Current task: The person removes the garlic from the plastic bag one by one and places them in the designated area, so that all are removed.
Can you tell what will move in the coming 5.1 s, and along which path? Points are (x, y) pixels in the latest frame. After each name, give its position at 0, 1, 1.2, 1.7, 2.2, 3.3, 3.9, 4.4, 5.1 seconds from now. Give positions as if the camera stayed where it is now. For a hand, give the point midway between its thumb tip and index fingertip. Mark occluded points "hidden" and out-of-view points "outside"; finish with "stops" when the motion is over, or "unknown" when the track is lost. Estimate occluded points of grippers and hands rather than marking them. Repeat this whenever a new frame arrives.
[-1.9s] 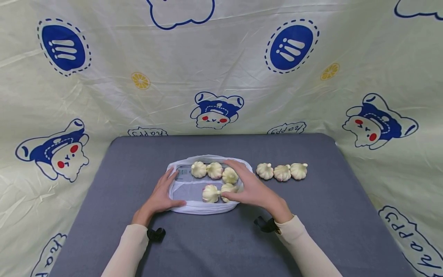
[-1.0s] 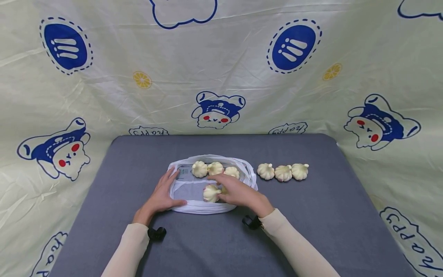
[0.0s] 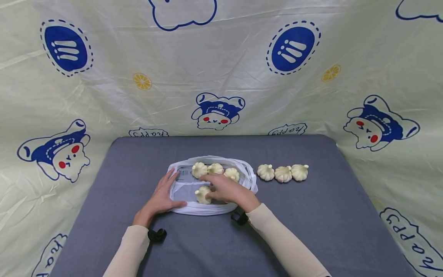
white garlic bulb: (204, 195) (203, 196) (203, 193) (205, 186) (212, 181) (244, 169) (271, 170) (293, 168) (310, 166)
right hand: (210, 187) (211, 193) (211, 191) (214, 185) (221, 178) (255, 167) (281, 169) (303, 167) (321, 164)

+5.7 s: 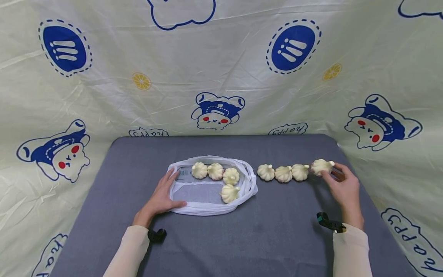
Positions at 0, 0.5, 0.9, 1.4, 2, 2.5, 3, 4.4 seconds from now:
right hand: (332, 166) (330, 168) (328, 170) (327, 169) (327, 168) (327, 168) (328, 165) (234, 159)

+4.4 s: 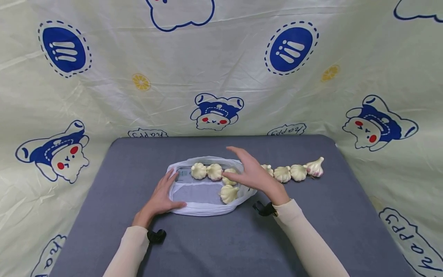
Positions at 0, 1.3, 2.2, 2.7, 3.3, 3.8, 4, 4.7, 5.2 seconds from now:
white garlic bulb: (198, 171) (198, 171) (197, 171) (197, 168) (202, 165) (228, 168) (239, 171) (264, 184) (265, 187)
right hand: (233, 160) (200, 165) (204, 169) (205, 166) (211, 164) (238, 167) (250, 171) (274, 182) (275, 185)

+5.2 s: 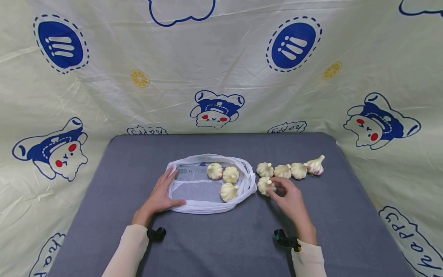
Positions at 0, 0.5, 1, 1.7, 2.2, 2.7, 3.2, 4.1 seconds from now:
right hand: (275, 184) (274, 185) (274, 186) (274, 186) (277, 185) (272, 175) (249, 165) (222, 167)

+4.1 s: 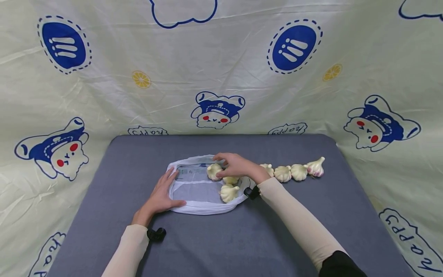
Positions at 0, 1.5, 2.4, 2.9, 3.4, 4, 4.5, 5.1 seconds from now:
white garlic bulb: (215, 172) (215, 170) (220, 164) (238, 163) (262, 167) (282, 178) (290, 184) (289, 188)
right hand: (222, 167) (222, 168) (229, 162) (249, 163) (273, 167) (292, 177) (301, 182) (299, 185)

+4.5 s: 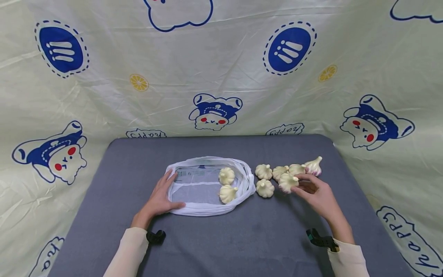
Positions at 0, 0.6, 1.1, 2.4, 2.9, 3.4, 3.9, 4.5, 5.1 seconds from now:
white garlic bulb: (288, 183) (286, 188) (285, 190) (282, 190) (281, 190) (281, 190) (281, 190) (281, 190) hidden
right hand: (298, 182) (297, 185) (294, 186) (294, 186) (293, 182) (284, 180) (266, 175) (244, 168) (232, 165)

